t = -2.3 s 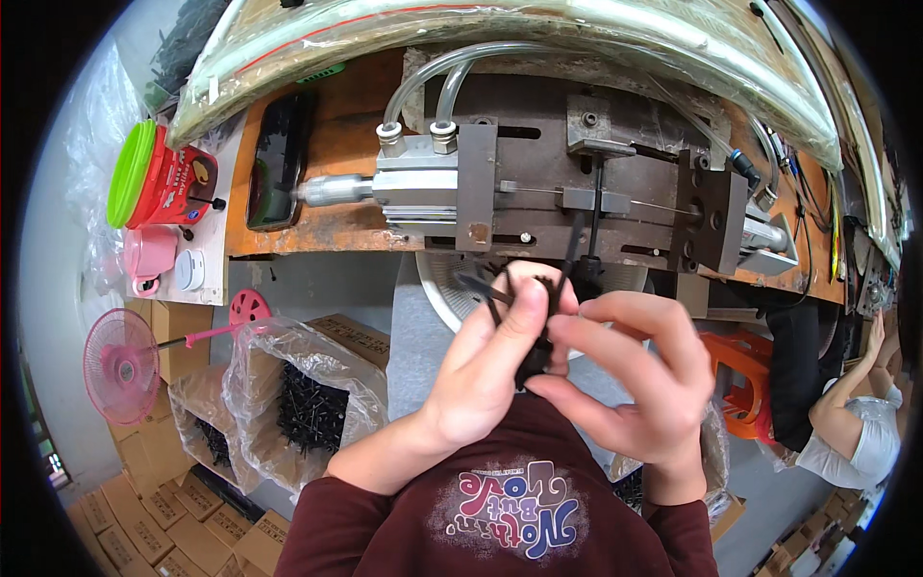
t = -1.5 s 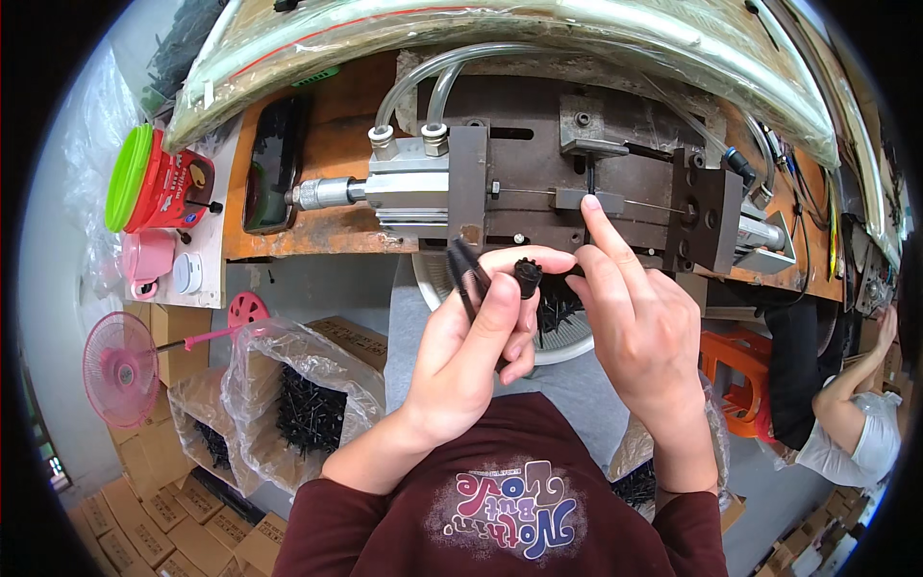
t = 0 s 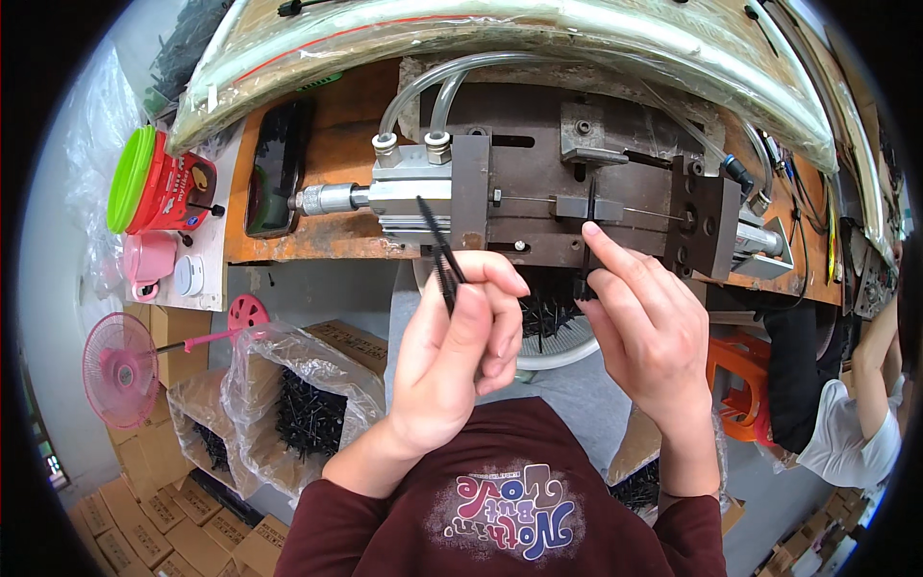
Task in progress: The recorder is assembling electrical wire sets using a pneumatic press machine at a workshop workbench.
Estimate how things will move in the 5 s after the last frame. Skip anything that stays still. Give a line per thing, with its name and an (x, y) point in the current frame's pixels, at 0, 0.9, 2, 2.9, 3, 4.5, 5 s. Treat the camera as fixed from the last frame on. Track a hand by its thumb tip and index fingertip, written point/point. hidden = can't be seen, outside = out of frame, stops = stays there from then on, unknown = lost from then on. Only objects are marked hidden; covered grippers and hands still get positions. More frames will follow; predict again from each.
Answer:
black plastic stem with knob: hidden hidden (597, 274) (589, 235) (589, 235) hidden hidden
black plastic stem with knob: hidden hidden (485, 294) (584, 333) (582, 335) (590, 350) (591, 352)
bunch of black plastic stems: (450, 274) (489, 313) hidden hidden hidden hidden hidden
left hand: (463, 284)/(517, 282) (517, 303)/(548, 247) (524, 292)/(565, 253) (542, 414)/(552, 383) (544, 414)/(555, 385) (548, 428)/(554, 398) (551, 425)/(561, 395)
right hand: (601, 299)/(604, 282) (587, 333)/(599, 307) (592, 341)/(604, 313) (632, 274)/(591, 272) (631, 275)/(592, 274) (634, 301)/(612, 294) (627, 309)/(610, 298)

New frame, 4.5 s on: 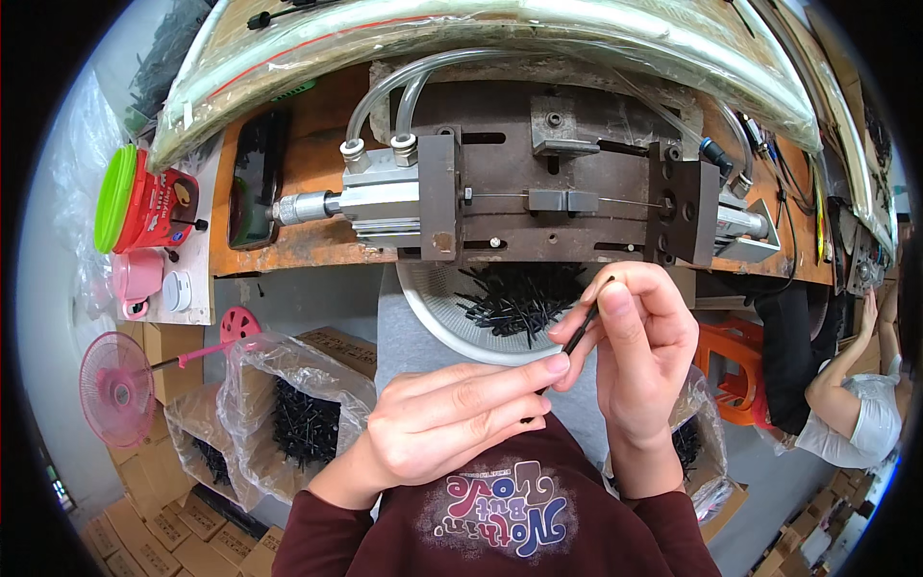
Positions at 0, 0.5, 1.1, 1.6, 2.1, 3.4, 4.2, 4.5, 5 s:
black plastic stem with knob: (571, 345) (572, 347) (566, 211) (569, 208) hidden hidden hidden hidden hidden
bunch of black knobbed stems: hidden hidden hidden hidden hidden outside (674, 274) (715, 260) (712, 286)
black plastic stem with knob: hidden hidden hidden hidden hidden hidden (611, 342) (572, 245) (564, 212)
left hand: (534, 426)/(537, 395) (537, 422)/(544, 392) (565, 286)/(566, 257) (562, 285)/(565, 260) (565, 430)/(576, 377) (536, 426)/(552, 367) (559, 402)/(588, 355) (559, 328)/(573, 292) (562, 287)/(567, 261)
right hand: (613, 293)/(590, 287) (606, 301)/(589, 291) (609, 320)/(615, 307) outside outside outside (658, 270)/(624, 217) (730, 240)/(719, 218) (723, 274)/(726, 258)

